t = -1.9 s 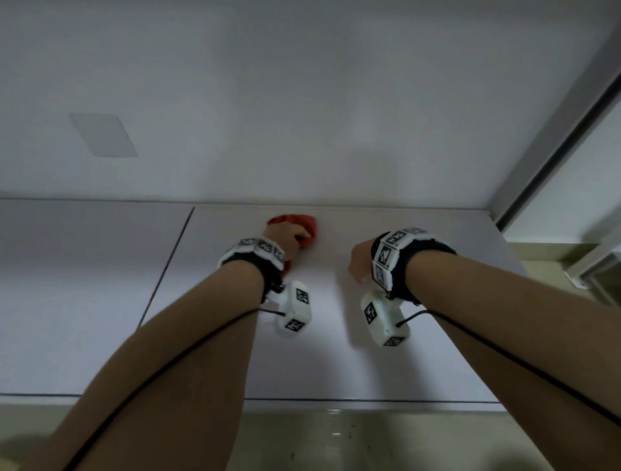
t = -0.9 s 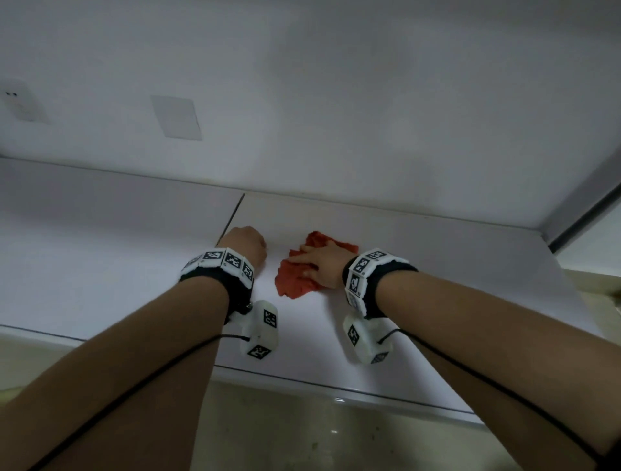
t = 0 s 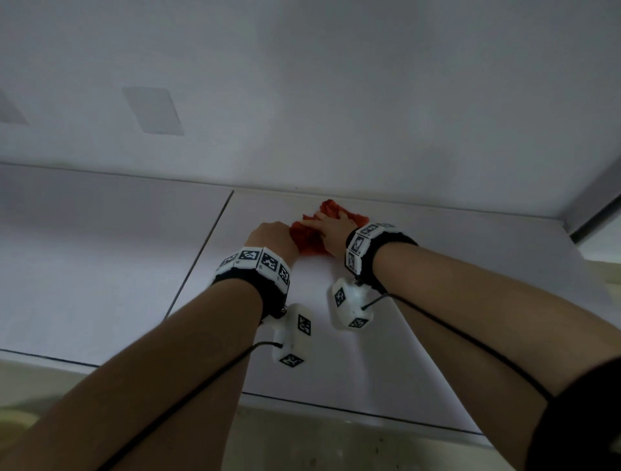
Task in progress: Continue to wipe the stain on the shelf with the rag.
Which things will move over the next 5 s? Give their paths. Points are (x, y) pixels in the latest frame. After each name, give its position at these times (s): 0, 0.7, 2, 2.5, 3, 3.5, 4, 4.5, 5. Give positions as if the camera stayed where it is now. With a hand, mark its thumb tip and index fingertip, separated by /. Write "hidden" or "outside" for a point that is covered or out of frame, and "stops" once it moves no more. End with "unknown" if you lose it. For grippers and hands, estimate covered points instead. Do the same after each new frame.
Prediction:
red rag: (325, 229) (366, 213) (453, 239) (400, 250) (327, 268) (330, 319) (323, 329) (230, 331) (220, 330)
left hand: (285, 239)/(284, 240) (276, 244)/(278, 243) (285, 257)/(285, 245) (258, 262)/(264, 245) (235, 299)/(241, 285) (268, 310)/(271, 288) (221, 269)/(247, 232) (154, 306)/(174, 284) (174, 322)/(192, 303)
right hand: (325, 236)/(303, 216) (360, 220)/(359, 200) (439, 247)/(437, 227) (386, 262)/(379, 240) (308, 286)/(299, 261) (331, 358)/(294, 316) (321, 330)/(305, 317) (218, 330)/(215, 312) (202, 323)/(215, 321)

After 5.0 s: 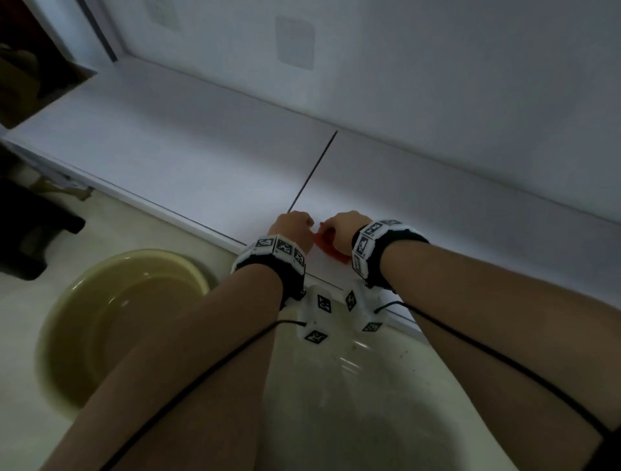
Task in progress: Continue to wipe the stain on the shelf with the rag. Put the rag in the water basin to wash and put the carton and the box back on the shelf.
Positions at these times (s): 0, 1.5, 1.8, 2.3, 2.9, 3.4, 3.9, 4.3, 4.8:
red rag: (329, 244) (370, 228) (351, 231) (260, 210) (16, 234) (78, 264) (158, 307) (180, 327) (176, 322)
left hand: (302, 229)/(310, 220) (361, 220)/(359, 216) (321, 198)/(337, 199) (98, 173)/(165, 169) unknown
right hand: (321, 235)/(324, 237) (374, 224)/(381, 224) (345, 227)/(362, 230) (194, 240)/(230, 236) unknown

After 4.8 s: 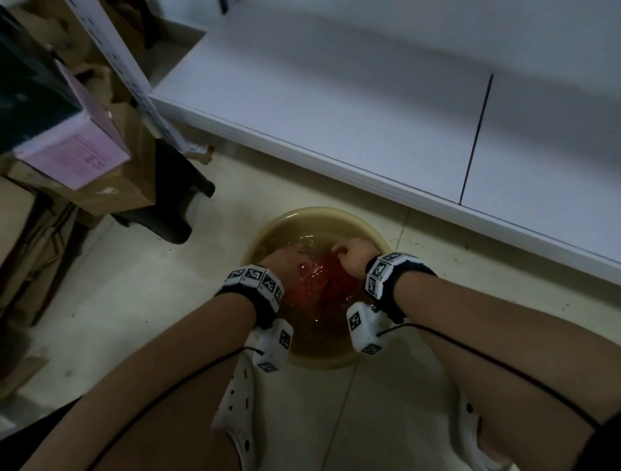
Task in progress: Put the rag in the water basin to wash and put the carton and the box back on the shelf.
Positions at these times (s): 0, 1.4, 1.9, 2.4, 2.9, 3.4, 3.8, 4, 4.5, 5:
dark green box with label: (29, 85) (47, 79) (62, 81) (142, 70) (351, 127) (488, 153) (516, 151) (504, 150) (514, 142) (526, 133)
left hand: (304, 269)/(312, 266) outside outside outside (281, 80)/(290, 95) (433, 116)/(445, 130) (447, 129)/(442, 141) (449, 136)/(449, 147) (391, 131)/(387, 127) (138, 120)/(150, 103)
right hand: (344, 254)/(332, 251) outside outside outside/(66, 14) (396, 70)/(396, 111) (589, 132)/(556, 167) outside/(608, 165) (620, 153)/(591, 170) (584, 152)/(580, 163) (346, 107)/(339, 118)

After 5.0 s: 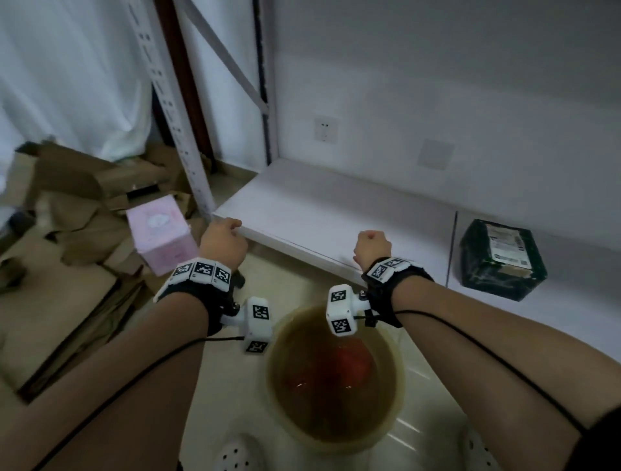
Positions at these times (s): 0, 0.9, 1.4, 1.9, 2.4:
pink box: (161, 233) (168, 233) (181, 233) (221, 228) (383, 241)
left hand: (236, 235)/(241, 225) (147, 254)/(141, 251) (155, 257)/(154, 259) (188, 245)/(195, 247) (314, 233)/(318, 233)
right hand: (362, 234)/(357, 239) (176, 231)/(180, 232) (186, 225)/(187, 222) (230, 219)/(234, 229) (399, 231)/(398, 254)

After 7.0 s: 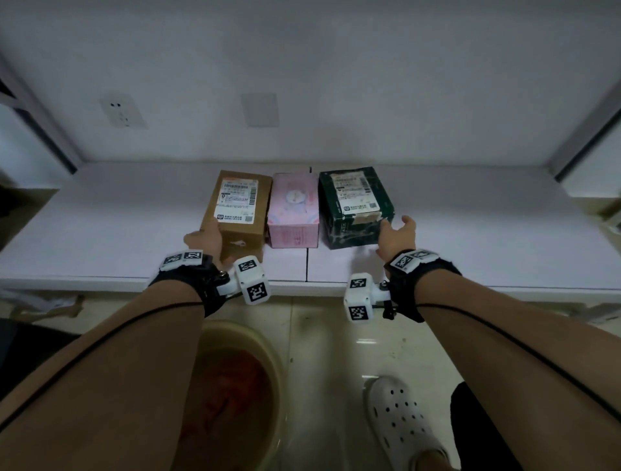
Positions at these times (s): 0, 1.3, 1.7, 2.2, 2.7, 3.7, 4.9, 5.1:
dark green box with label: (354, 206) (354, 205) (376, 203) stops
pink box: (294, 209) (297, 206) (298, 203) (301, 192) (302, 218) (300, 205) (312, 214) (312, 214)
brown carton with label: (238, 212) (236, 207) (236, 207) (236, 207) (236, 207) (236, 207) (244, 207) (253, 205)
left hand: (218, 217)/(217, 230) (290, 231)/(300, 210) (323, 224)/(299, 209) (290, 185)/(297, 202) (279, 237)/(284, 227) (279, 214)/(282, 207) (256, 218)/(236, 208) (266, 218)/(248, 204)
right hand: (378, 221)/(396, 219) (349, 238)/(339, 207) (365, 237)/(360, 203) (362, 206)/(355, 196) (331, 239)/(310, 210) (315, 220)/(313, 210) (384, 231)/(380, 207) (385, 230)/(380, 210)

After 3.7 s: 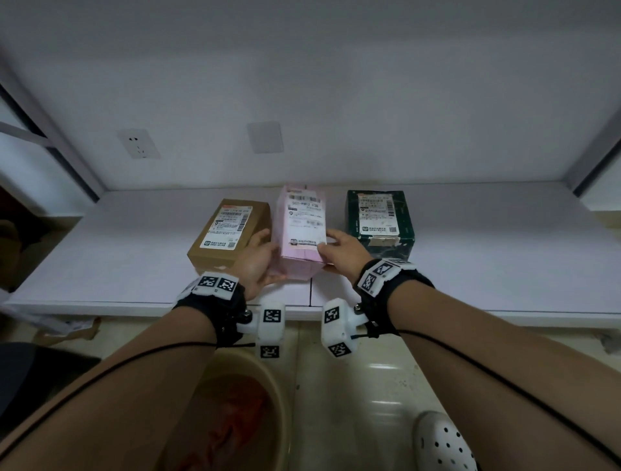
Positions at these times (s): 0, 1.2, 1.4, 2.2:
pink box: (301, 231) (314, 239) stops
brown carton with label: (229, 234) (246, 235) (255, 233) (265, 223)
left hand: (280, 241)/(283, 233) (259, 244)/(240, 234) (268, 243)/(252, 230) (306, 255)/(280, 231)
right hand: (316, 245)/(314, 235) (386, 255)/(383, 230) (387, 254)/(383, 233) (385, 251)/(377, 234)

